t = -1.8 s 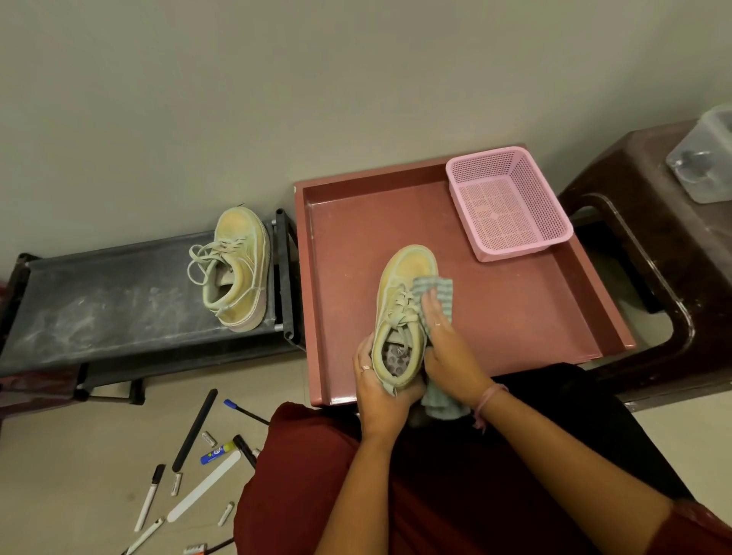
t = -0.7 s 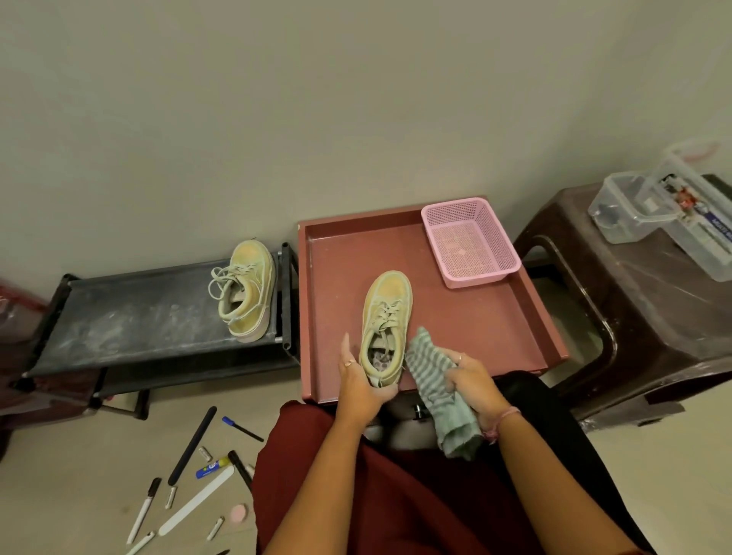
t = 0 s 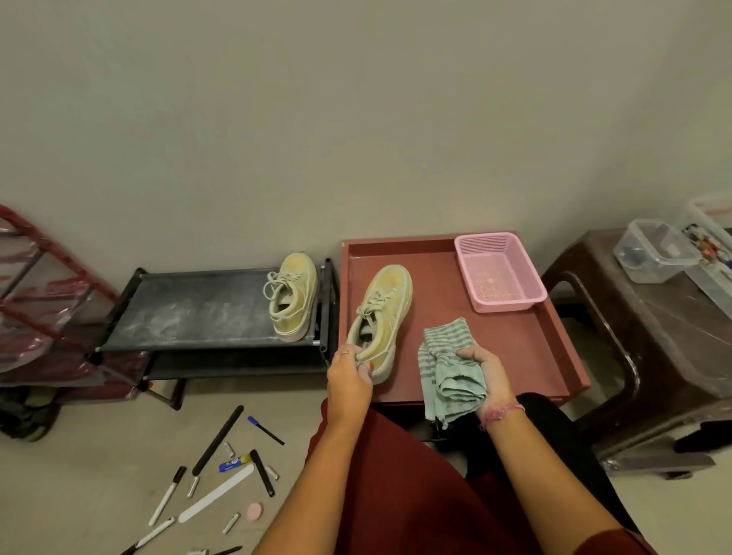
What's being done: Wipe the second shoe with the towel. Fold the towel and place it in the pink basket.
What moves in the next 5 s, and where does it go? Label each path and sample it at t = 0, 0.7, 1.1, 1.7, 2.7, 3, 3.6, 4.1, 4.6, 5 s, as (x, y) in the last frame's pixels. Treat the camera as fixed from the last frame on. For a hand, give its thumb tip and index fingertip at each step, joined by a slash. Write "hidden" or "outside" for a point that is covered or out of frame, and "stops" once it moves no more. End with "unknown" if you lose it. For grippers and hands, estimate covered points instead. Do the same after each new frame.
beige lace-up sneaker: (381, 320) (241, 300) (257, 299) (252, 294) stops
green striped towel: (451, 372) (415, 356) (414, 354) (419, 344) (494, 364) (501, 353) (523, 353) (517, 362) (500, 300) (486, 304)
left hand: (363, 362)/(362, 355) (229, 327)/(225, 319) (250, 326)/(248, 320) (285, 330)/(277, 310) (488, 351)/(483, 343) (515, 379)/(504, 349) (537, 382)/(536, 353) (520, 385)/(508, 366) (477, 357)/(447, 353) (475, 289)/(482, 294)
right hand: (456, 355)/(441, 340) (415, 341)/(406, 336) (410, 342)/(404, 338) (419, 336)/(410, 330) (499, 311)/(491, 301) (519, 331)/(510, 321) (519, 335)/(515, 326) (513, 306)/(514, 297) (514, 281)/(494, 251) (520, 344)/(511, 331)

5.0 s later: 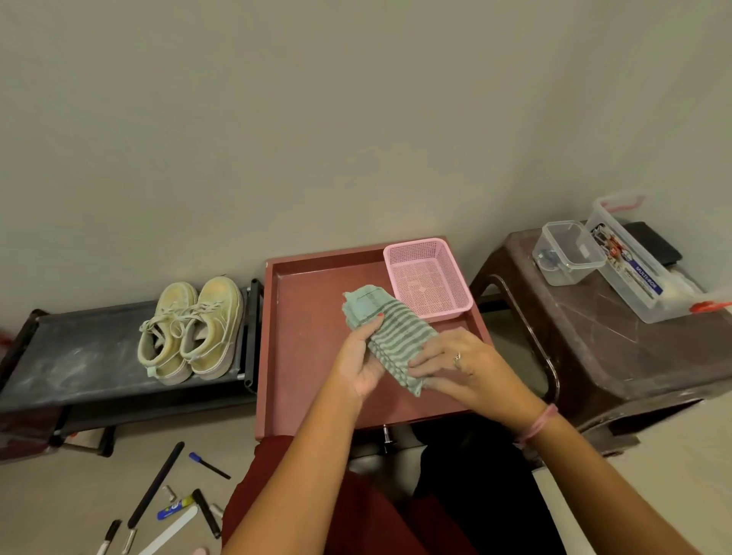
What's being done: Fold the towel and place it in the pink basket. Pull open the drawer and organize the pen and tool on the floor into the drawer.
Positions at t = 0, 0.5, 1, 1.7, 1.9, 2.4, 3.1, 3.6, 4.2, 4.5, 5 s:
green striped towel: (391, 335) (421, 287) (430, 276) stops
reddish-brown drawer: hidden hidden hidden hidden hidden hidden (379, 438) (379, 438) (382, 430) (387, 444) (392, 488)
left hand: (386, 316)/(397, 317) (414, 278)/(415, 265) (420, 281)/(413, 259) (426, 283)/(429, 262) (429, 288)/(429, 264) (396, 281)/(404, 273) (310, 359)/(319, 343) (291, 412)/(301, 395) (299, 452)/(309, 439) (310, 470)/(320, 455) (358, 518)/(361, 482)
right hand: (417, 385)/(408, 370) (434, 312)/(434, 298) (443, 289)/(443, 290) (425, 303)/(423, 307) (422, 302)/(425, 302) (425, 302)/(427, 312) (402, 373)/(399, 359) (401, 426)/(391, 424) (401, 468)/(378, 440) (405, 483)/(385, 454) (409, 517)/(397, 512)

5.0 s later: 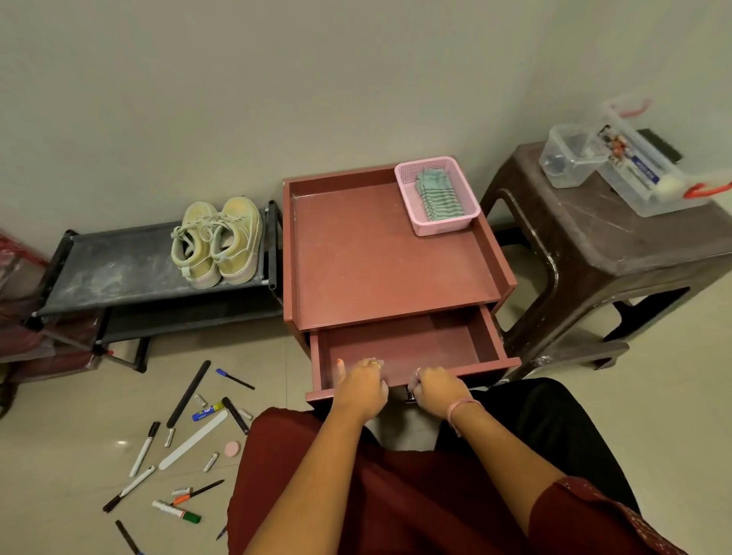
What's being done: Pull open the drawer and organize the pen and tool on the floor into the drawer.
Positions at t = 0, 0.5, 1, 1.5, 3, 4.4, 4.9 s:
reddish-brown drawer: (407, 352) (413, 363) (409, 360) (410, 364) (408, 391) hidden hidden
left hand: (378, 377)/(379, 355) (385, 398)/(382, 377) (390, 405)/(382, 383) (379, 407)/(381, 401) (277, 371)/(286, 366) (253, 432)/(245, 425) (232, 423)/(234, 418)
right hand: (421, 383)/(410, 383) (441, 407)/(426, 369) (437, 400)/(426, 373) (432, 400)/(432, 386) (378, 419)/(388, 424) (243, 386)/(237, 379) (222, 382)/(220, 378)

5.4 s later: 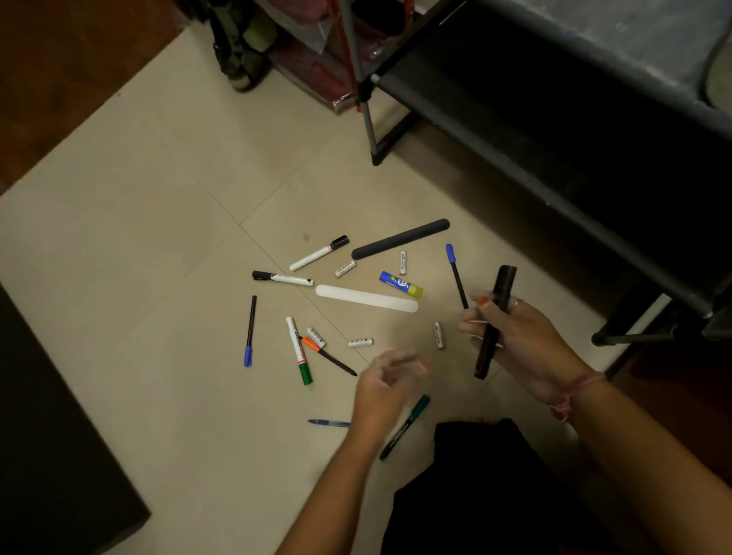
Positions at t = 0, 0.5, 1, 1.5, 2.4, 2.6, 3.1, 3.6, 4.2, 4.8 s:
black marker: (495, 322) (500, 322) (488, 320) (490, 336) (486, 333) (484, 335) (485, 326) (500, 320) (496, 324) (518, 317)
white marker with green cap: (299, 350) (301, 343) (458, 308) (482, 325) (480, 333) (479, 333) (478, 330) (494, 327) (491, 332) (503, 322)
white marker with black clip cap: (282, 278) (282, 278) (282, 278) (282, 278) (290, 300) (289, 307) (437, 308) (474, 298) (471, 308) (480, 292)
white marker with black cap and red band: (319, 253) (319, 253) (319, 253) (319, 253) (319, 253) (319, 253) (319, 253) (319, 253) (321, 257) (324, 279)
left hand: (415, 365)/(416, 355) (316, 367)/(309, 369) (449, 358)/(459, 347) (311, 305)/(315, 288) (306, 319)/(309, 309) (302, 313)/(305, 300) (433, 291)/(434, 279) (361, 272)/(356, 254) (308, 282)/(308, 280) (338, 314)/(331, 296)
right hand: (481, 299)/(467, 294) (481, 295)/(468, 291) (468, 291)/(456, 292) (472, 300)/(464, 303) (463, 306)/(464, 311) (459, 307)/(460, 312) (455, 310)/(452, 308) (469, 303)/(461, 304) (470, 309)/(463, 307) (477, 299)/(467, 298)

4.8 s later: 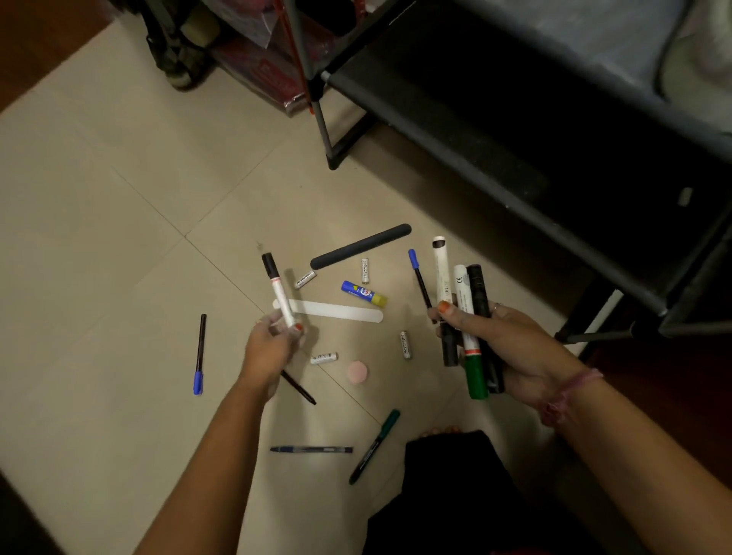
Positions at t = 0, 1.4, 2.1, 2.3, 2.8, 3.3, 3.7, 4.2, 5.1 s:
black marker: (486, 328) hidden hidden hidden outside outside outside stops
white marker with green cap: (470, 332) hidden hidden hidden outside outside outside outside outside
white marker with black clip cap: (445, 301) hidden hidden hidden outside outside outside outside outside

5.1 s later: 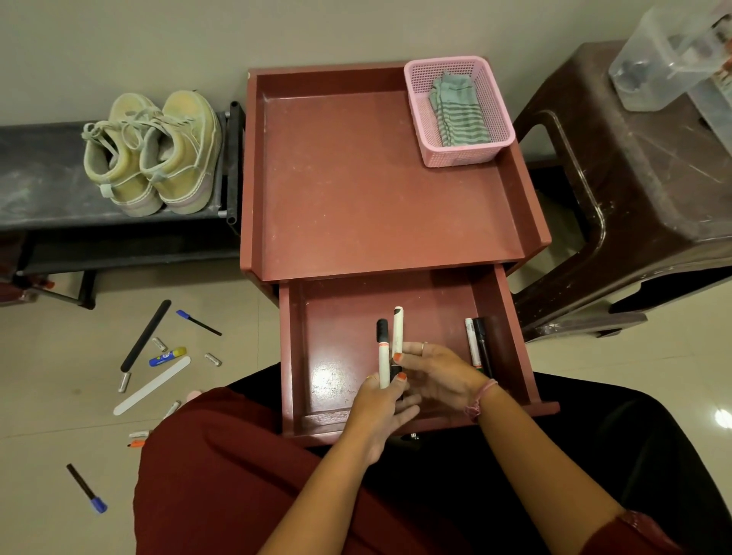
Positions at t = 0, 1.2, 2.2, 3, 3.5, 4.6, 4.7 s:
white marker with black clip cap: (397, 346) (464, 345) (464, 345) (464, 345) hidden hidden hidden
white marker with black cap and red band: (383, 358) (378, 355) (459, 354) (440, 368) hidden hidden hidden
left hand: (404, 374)/(405, 372) (385, 370)/(395, 362) (384, 371)/(381, 358) (262, 352)/(257, 335) (85, 422)/(93, 411) (235, 427)/(233, 422) (231, 424)/(233, 423)
right hand: (393, 358)/(381, 354) (387, 353)/(387, 366) (461, 361)/(472, 354) (352, 351)/(357, 358) (193, 331)/(208, 336) (212, 331)/(217, 324) (217, 330)/(222, 327)

